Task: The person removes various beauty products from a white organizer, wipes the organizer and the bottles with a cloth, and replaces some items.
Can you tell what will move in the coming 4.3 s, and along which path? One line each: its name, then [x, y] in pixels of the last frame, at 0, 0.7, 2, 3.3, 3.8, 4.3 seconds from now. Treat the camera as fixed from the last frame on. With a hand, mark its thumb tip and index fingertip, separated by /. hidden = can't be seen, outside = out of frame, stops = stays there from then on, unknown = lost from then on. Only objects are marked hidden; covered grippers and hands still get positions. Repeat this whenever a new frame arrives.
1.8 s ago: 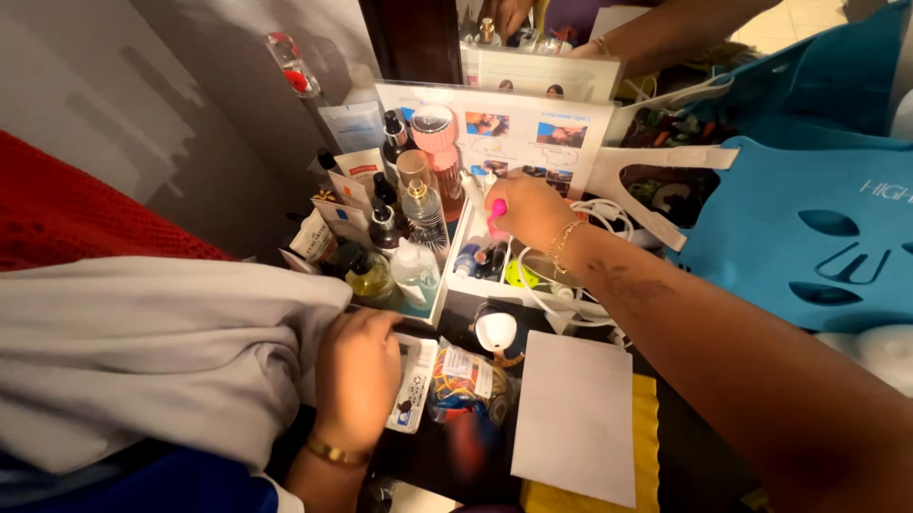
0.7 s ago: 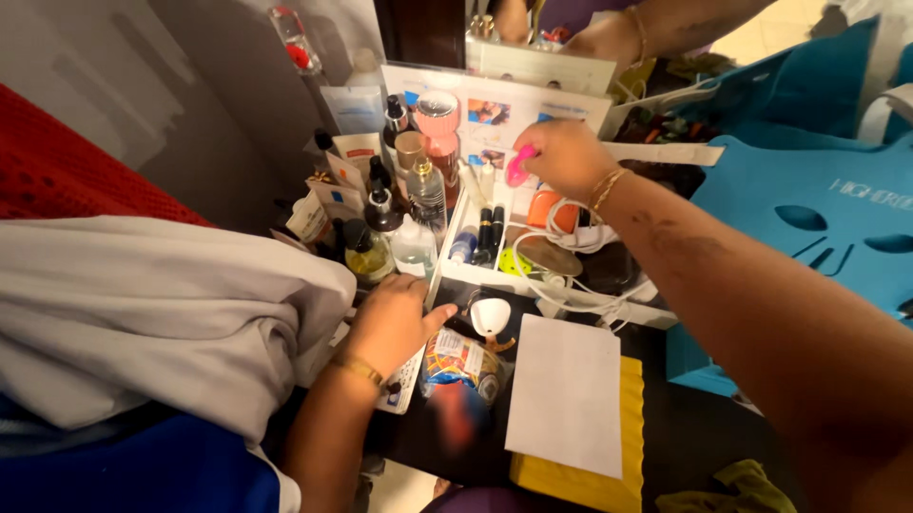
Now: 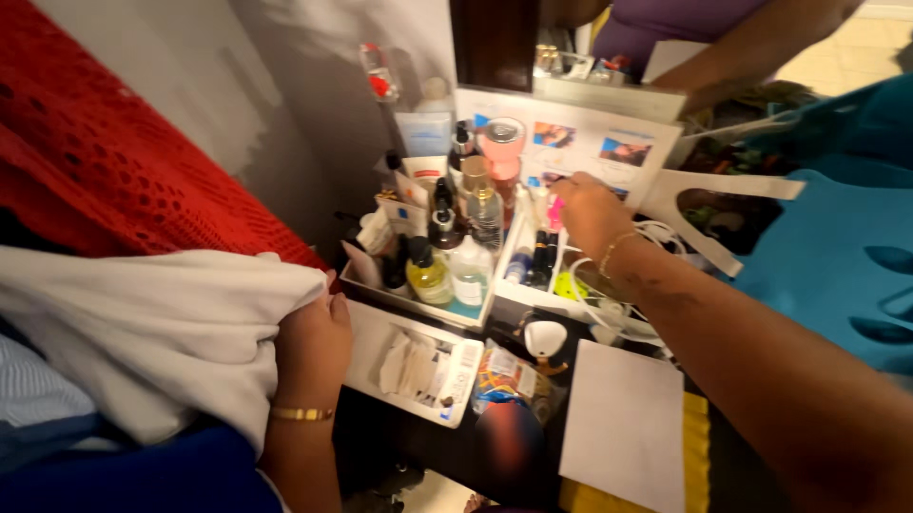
bag of colorful rubber bands: [509, 395] [509, 395] [539, 376] [748, 467] [668, 435] outside
white paper: [625, 425] [625, 425] [625, 425] [684, 486] [658, 475] outside
yellow padded envelope: [693, 463] [693, 463] [693, 463] [668, 442] [676, 441] outside
light gray shirt: [164, 335] [217, 310] [291, 316] stops
left hand: [343, 292]/[335, 269] [411, 321]/[409, 316] [496, 398]/[536, 354] [647, 460]/[635, 398] [641, 428]/[624, 361] [603, 503]/[662, 440]
right hand: [570, 214]/[552, 195] [559, 269]/[559, 265] outside/[693, 456] [789, 487]/[776, 449] [690, 456]/[676, 418] outside/[756, 488]

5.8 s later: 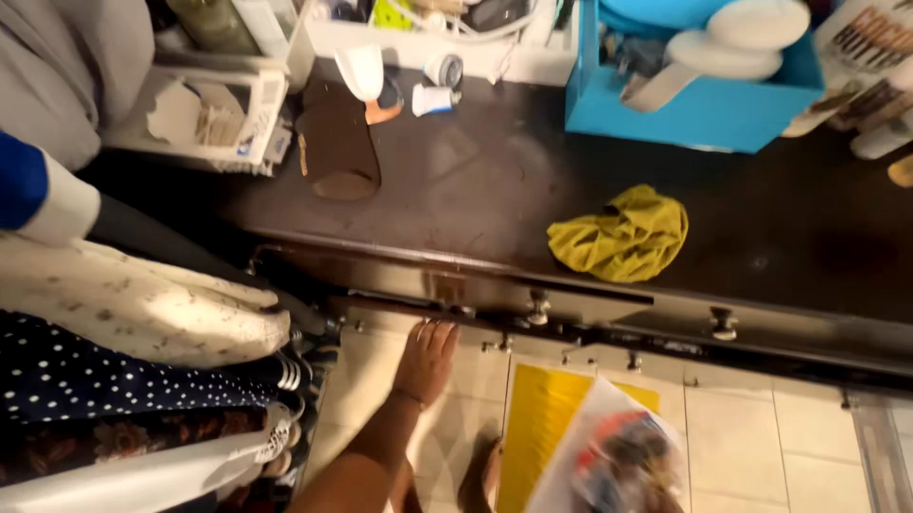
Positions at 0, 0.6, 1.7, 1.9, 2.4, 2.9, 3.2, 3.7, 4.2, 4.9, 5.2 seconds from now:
bag of colorful rubber bands: [628, 467] [587, 366] [674, 418] [651, 395] [510, 310] [509, 308] [502, 289] [480, 229] hidden hidden hidden
white paper: [599, 456] [564, 385] [642, 425] [622, 406] [506, 326] [501, 310] [496, 295] [483, 257] hidden hidden hidden
yellow padded envelope: [545, 435] [532, 354] [607, 389] [593, 370] [541, 286] [514, 334] [497, 364] [476, 284] [476, 284] hidden hidden
dark wooden drawer: [428, 316] [408, 345] [416, 375] [416, 375] [416, 375] [416, 375] [416, 375] [416, 375] hidden hidden hidden
crumpled gray garment: hidden [487, 316] [498, 306] [497, 309] [466, 299] [474, 320] [470, 324] [424, 252] [424, 252] hidden hidden
dark brown sock: [337, 140] [337, 140] [337, 140] [337, 140] [337, 140] [337, 140] [337, 140] [337, 140] [379, 128] [424, 179] [585, 245]
left hand: [452, 343]/[460, 319] [424, 359]/[424, 352] [517, 352]/[516, 352] [526, 338]/[539, 336] [465, 352]/[481, 333] [463, 347]/[471, 313] [457, 341]/[465, 324] [355, 146]/[346, 101] [372, 118]/[367, 89] [352, 114]/[359, 44] [368, 137]/[383, 66]
right hand: [629, 423]/[598, 411] [603, 385]/[583, 364] [681, 429]/[664, 423] [672, 405]/[649, 389] [515, 325]/[546, 304] [496, 334]/[515, 301] [484, 327]/[501, 288] [564, 184]/[572, 155] [388, 104]/[379, 78] [436, 115]/[422, 105] [595, 159]/[612, 153]

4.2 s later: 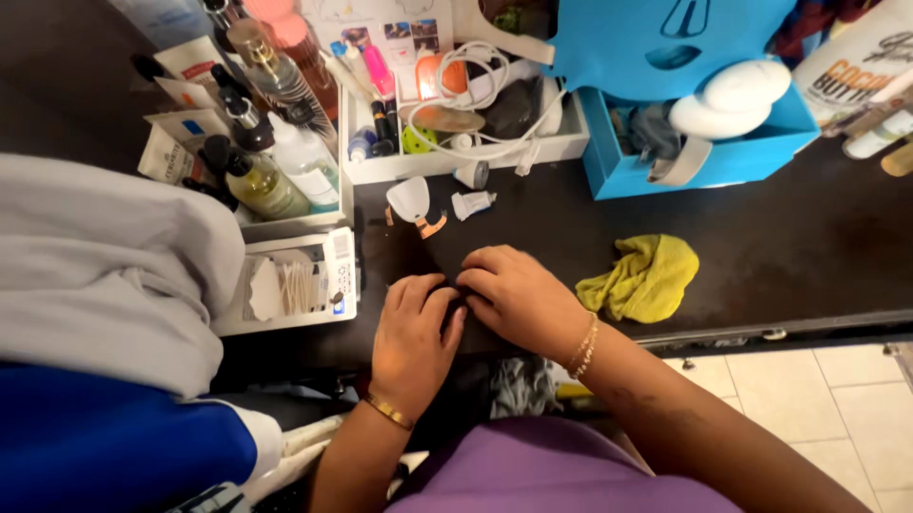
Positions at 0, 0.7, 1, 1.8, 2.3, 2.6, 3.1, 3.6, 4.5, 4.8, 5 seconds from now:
dark wooden drawer: hidden hidden hidden [835, 349] outside outside outside hidden hidden hidden hidden
dark brown sock: [435, 271] [489, 313] [668, 365] [715, 384] [902, 485] hidden hidden hidden hidden hidden hidden
small white and blue tube: [472, 204] [472, 204] [472, 204] [472, 204] [472, 204] [472, 204] [472, 204] [472, 204] [507, 214] [520, 218] [486, 213]
light gray shirt: [114, 271] [114, 271] [114, 271] [114, 271] [114, 271] [114, 271] [114, 271] [114, 271] outside outside outside
left hand: [462, 312]/[454, 290] [461, 337]/[457, 277] [466, 337]/[469, 272] [706, 346]/[761, 280] [749, 370]/[785, 291] [895, 504]/outside [847, 370]/[889, 316] [814, 404]/[813, 386] [162, 244]/[45, 228] [145, 239]/[15, 203] [149, 235]/[48, 183]
right hand: [476, 300]/[465, 281] [514, 290]/[500, 285] [684, 325]/[700, 322] [752, 342]/[741, 343] outside outside outside outside [502, 212]/[485, 189] [529, 226]/[488, 197] [491, 224]/[457, 193]

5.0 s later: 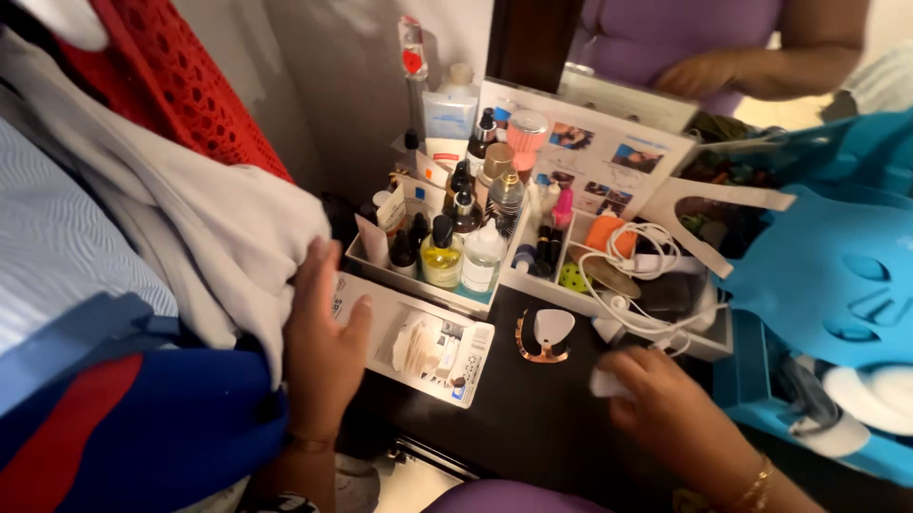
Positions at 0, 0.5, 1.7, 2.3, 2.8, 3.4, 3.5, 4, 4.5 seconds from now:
blue LED face mask with white cable: [859, 285] [859, 285] [859, 285] outside [908, 333] [888, 289] [911, 275] outside outside
light gray shirt: [214, 235] [248, 253] [334, 313] stops
left hand: [362, 299]/[326, 241] [406, 332]/[405, 302] [539, 377]/[543, 340] [629, 364]/[623, 341] [702, 351]/[720, 341] [713, 321]/[724, 288] [744, 306]/[768, 290] [793, 257]/[815, 244] [795, 248]/[814, 225]
right hand: [617, 405]/[597, 363] [500, 331]/[472, 309] [657, 362]/[658, 324] [898, 269]/[874, 275] outside/[861, 490] outside outside outside outside

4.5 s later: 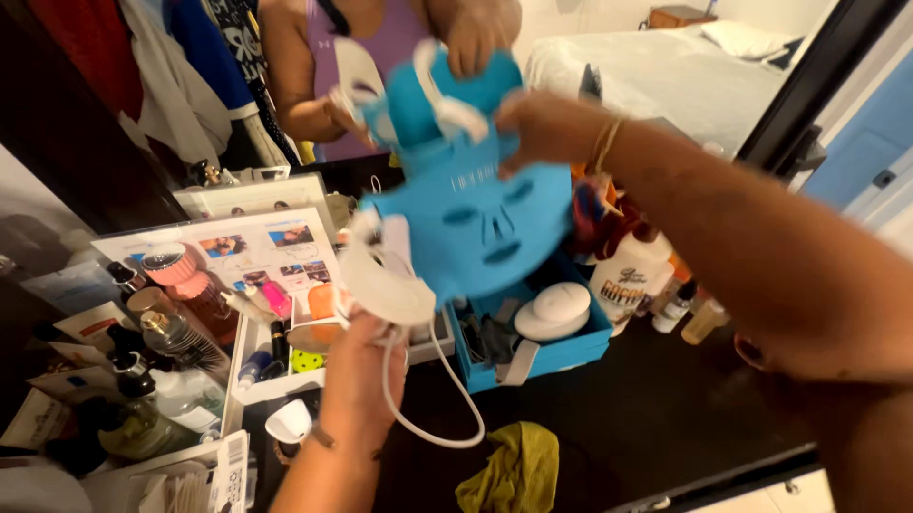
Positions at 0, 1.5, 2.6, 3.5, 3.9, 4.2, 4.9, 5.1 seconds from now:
blue LED face mask with white cable: [488, 218] outside outside outside hidden hidden hidden hidden
dark sunglasses: hidden hidden hidden hidden hidden hidden [508, 285] [646, 444]
left hand: [379, 304]/[389, 280] outside outside outside/[792, 491] outside outside outside/[336, 482] [343, 490]/[347, 446]
right hand: [504, 180]/[505, 142] outside outside [905, 321]/[899, 275] [677, 423]/[658, 404] [441, 300]/[430, 295] [531, 313]/[537, 299] [657, 432]/[648, 424]

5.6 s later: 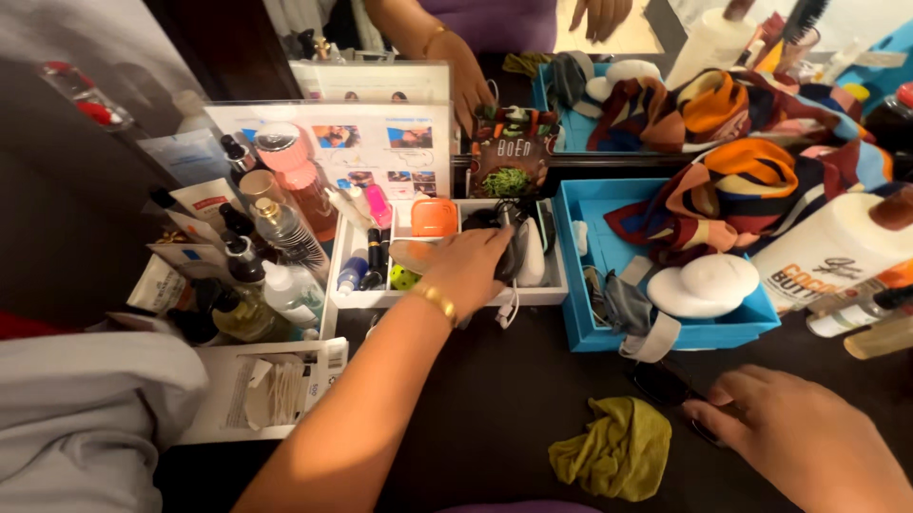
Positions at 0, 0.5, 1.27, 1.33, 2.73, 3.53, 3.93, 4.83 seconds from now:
dark sunglasses: [682, 399] [689, 419] stops
small smoky gray case: [501, 289] [518, 325] [516, 462] stops
flat black case with teal edge: [546, 225] [546, 225] [546, 225] [546, 225] [546, 225] [546, 225] [546, 225] [564, 235]
left hand: [500, 281]/[508, 224] [523, 336]/[491, 269] [464, 454]/[462, 429] [464, 451]/[463, 433] [528, 485]/[511, 371] [515, 470]/[505, 363] [514, 477]/[518, 368] [510, 482]/[512, 373]
right hand: [699, 416]/[722, 407] [507, 383]/[522, 293] [539, 377]/[518, 354] [528, 301]/[516, 295] [536, 227]/[527, 225] [738, 128]/[749, 86] [617, 231]/[628, 212] [584, 214]/[588, 186]

